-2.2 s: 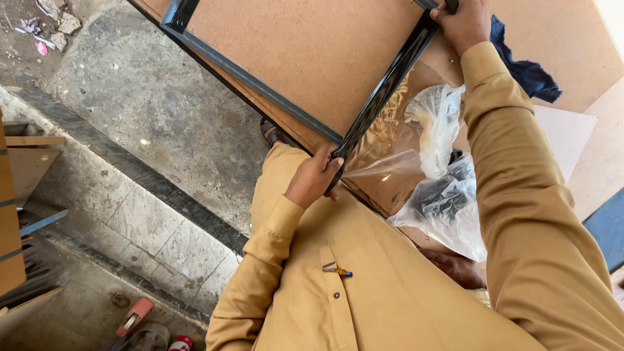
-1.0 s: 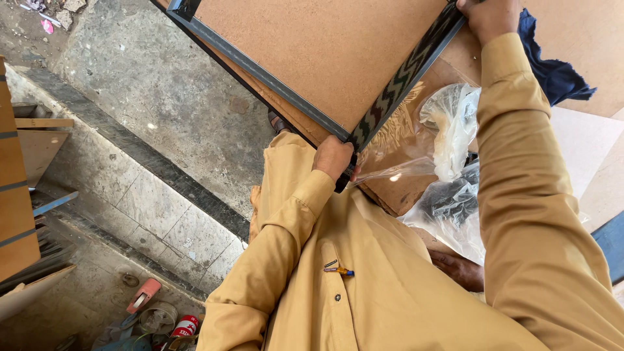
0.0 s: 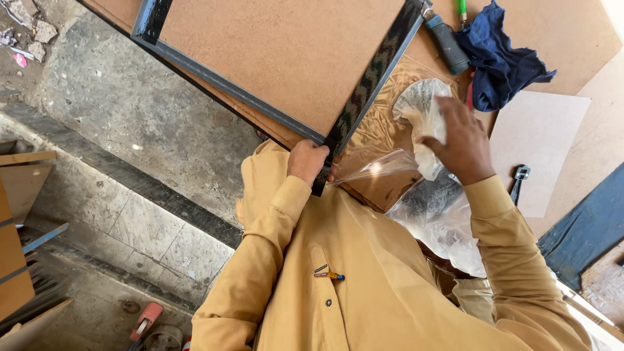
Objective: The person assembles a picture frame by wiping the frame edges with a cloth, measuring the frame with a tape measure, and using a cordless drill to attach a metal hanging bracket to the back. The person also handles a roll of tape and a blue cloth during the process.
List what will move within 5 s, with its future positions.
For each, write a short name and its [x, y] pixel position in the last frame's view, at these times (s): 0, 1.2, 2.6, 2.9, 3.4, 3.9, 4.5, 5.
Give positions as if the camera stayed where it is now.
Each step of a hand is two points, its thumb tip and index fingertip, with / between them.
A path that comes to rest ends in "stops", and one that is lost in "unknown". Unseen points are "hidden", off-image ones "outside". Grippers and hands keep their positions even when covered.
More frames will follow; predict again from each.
large picture frame with taped back: [283, 44] [283, 44] [283, 44] [283, 44] [283, 44] [283, 44] [296, 22] [314, 49]
roll of black tape: [321, 180] [323, 184] [319, 177] [321, 176] [320, 178] [310, 179] [271, 139] [245, 129]
blue and black utility knife: [445, 41] [445, 41] [435, 24] [350, 149] [359, 160] [338, 104] outside [415, 0]
dark blue cloth: [502, 60] [408, 26] [502, 86] stops
left hand: [327, 149]/[327, 153] [328, 152]/[329, 157] [324, 145]/[327, 152] [324, 145]/[327, 152] [324, 148]/[328, 152] [306, 154]/[313, 150] [263, 128]/[255, 124] [243, 120]/[237, 112]
right hand: [423, 134]/[447, 95] [423, 6]/[422, 4] [435, 52]/[443, 36] [361, 161]/[364, 145] [372, 173]/[373, 154] [346, 122]/[351, 106] outside [406, 20]/[419, 31]

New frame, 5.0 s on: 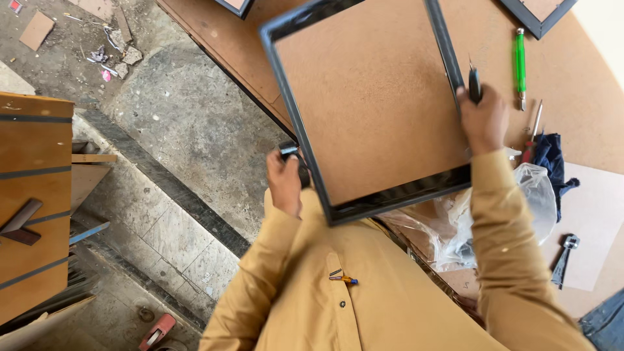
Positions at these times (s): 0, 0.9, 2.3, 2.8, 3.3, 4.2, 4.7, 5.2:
large picture frame with taped back: [369, 102] [393, 87] stops
roll of black tape: [294, 164] [322, 121] [260, 138] [263, 139] [268, 157] [261, 151] [263, 149] [259, 153]
blue and black utility knife: [474, 84] [361, 106] hidden hidden hidden [411, 105] stops
dark blue cloth: [551, 166] [551, 166] [551, 166] [551, 166] [551, 166] [607, 186] [294, 79] [366, 89]
left hand: [294, 156]/[289, 148] [324, 121]/[328, 106] [270, 146]/[259, 110] [270, 147]/[259, 114] [275, 147]/[279, 135] [273, 140]/[274, 140] stops
right hand: [459, 90]/[471, 100] [338, 116]/[345, 100] unknown

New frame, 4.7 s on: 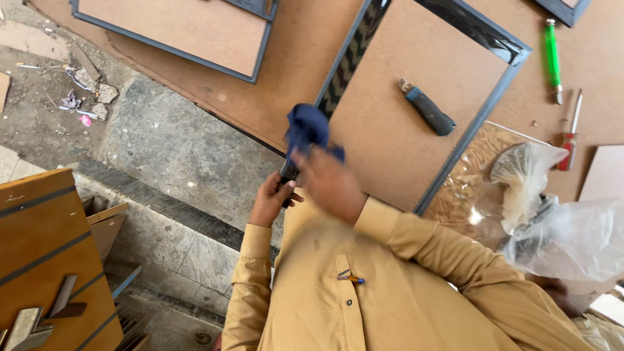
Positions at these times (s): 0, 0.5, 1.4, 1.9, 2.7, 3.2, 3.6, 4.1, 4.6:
large picture frame with taped back: [414, 102] [414, 102] [414, 102] [414, 102] [414, 102] [410, 105] [370, 99] [362, 86] [362, 86]
roll of black tape: [287, 187] [286, 196] [285, 192] [291, 184] [286, 186] [272, 192] [267, 173] [364, 214] [314, 229]
blue and black utility knife: [428, 108] [428, 108] [428, 108] [344, 158] [355, 187] [406, 170] [443, 180] [407, 208] [491, 70]
dark blue cloth: [310, 132] [384, 123] [527, 107] [538, 128] stops
left hand: [292, 181]/[294, 177] [292, 184]/[297, 177] [291, 175]/[293, 177] [293, 170]/[296, 171] [287, 169]/[290, 171] [260, 178]/[263, 176] [247, 164]/[248, 159] [367, 215]/[368, 201] [328, 228]/[308, 187]
right hand: [307, 184]/[307, 154] [367, 4]/[382, 7] [486, 132]/[514, 102] [356, 177]/[354, 154] [358, 200]/[352, 180] [399, 183]/[405, 173] [430, 183]/[432, 182] [383, 218]/[385, 189] [462, 69]/[464, 71]

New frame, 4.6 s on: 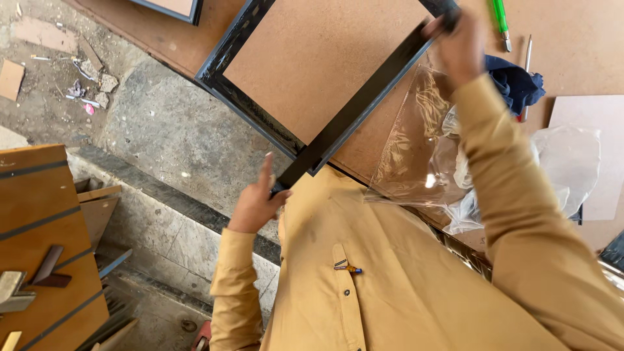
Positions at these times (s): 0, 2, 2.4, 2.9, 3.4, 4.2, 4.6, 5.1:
roll of black tape: [276, 192] [296, 170] [298, 174] [295, 168] [300, 172] [301, 169] [314, 163] [301, 151]
blue and black utility knife: [449, 18] hidden outside outside outside outside [437, 49] [332, 145]
dark blue cloth: [515, 86] [535, 75] [524, 59] [289, 140] [429, 23] [444, 65] stops
left hand: [291, 192]/[269, 149] [300, 175]/[296, 160] [298, 169]/[298, 165] [297, 168]/[298, 169] [305, 171]/[303, 174] [293, 155]/[292, 167] [306, 152]/[306, 156] [313, 144]/[314, 147]
right hand: [427, 25]/[429, 27] [480, 40]/[507, 22] [531, 74]/[542, 69] [326, 144]/[322, 141] [453, 18]/[458, 7] [484, 4]/outside unknown

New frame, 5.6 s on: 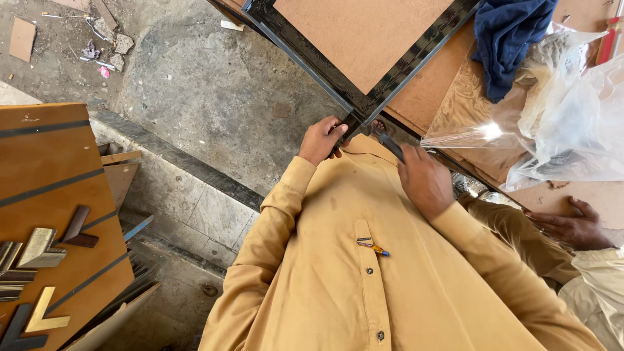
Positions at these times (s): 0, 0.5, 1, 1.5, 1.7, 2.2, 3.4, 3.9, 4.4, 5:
large picture frame with taped back: [363, 24] [363, 24] [363, 24] outside outside outside [166, 69] [199, 33] outside outside
roll of black tape: [336, 138] [352, 159] outside outside stops
blue and black utility knife: [390, 146] [397, 94] [623, 59] outside stops
left hand: [344, 126]/[345, 130] [335, 135]/[332, 104] [293, 103]/[285, 103] [314, 93]/[317, 95] [337, 104]/[340, 106] [294, 48]/[318, 40] outside outside outside outside
right hand: [396, 160]/[401, 143] [370, 104]/[378, 97] [578, 75]/[602, 66] [522, 55]/[511, 42] outside [451, 82]/[451, 77] [436, 210]/[481, 220] [529, 305]/[620, 251] [610, 259]/[558, 154] [346, 104]/[328, 113]

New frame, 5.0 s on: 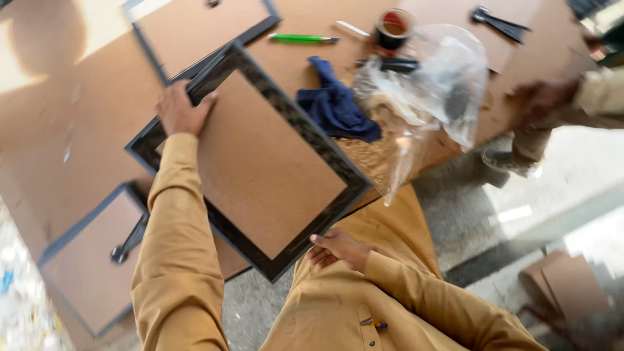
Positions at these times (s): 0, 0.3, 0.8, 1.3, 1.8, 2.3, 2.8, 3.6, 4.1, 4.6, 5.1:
large picture frame with taped back: [252, 164] [265, 181] [404, 138] stops
round white tub of hardware: hidden hidden outside outside outside [571, 332] outside [613, 91] [595, 97] stops
small clear plastic pouch: hidden hidden hidden hidden hidden [521, 307] [620, 172] [590, 85] [586, 93] [583, 94] [571, 96]
left hand: [214, 94]/[187, 80] [221, 117]/[195, 106] [400, 256]/[400, 244] [451, 300]/[452, 294] [412, 296]/[409, 289] [435, 289]/[435, 283] [453, 254]/[458, 249] [558, 143]/[563, 137] [553, 105]/[564, 93] [551, 114]/[555, 94] [555, 117]/[555, 100]
right hand: [312, 236]/[312, 248] [299, 251]/[299, 268] [386, 258]/[383, 256] [538, 294]/[535, 289] [621, 299]/[607, 287] [493, 318]/[495, 315] [591, 223]/[583, 212] [600, 108]/[598, 103] [583, 115]/[585, 102] [589, 94]/[586, 90] [574, 92]/[577, 92]

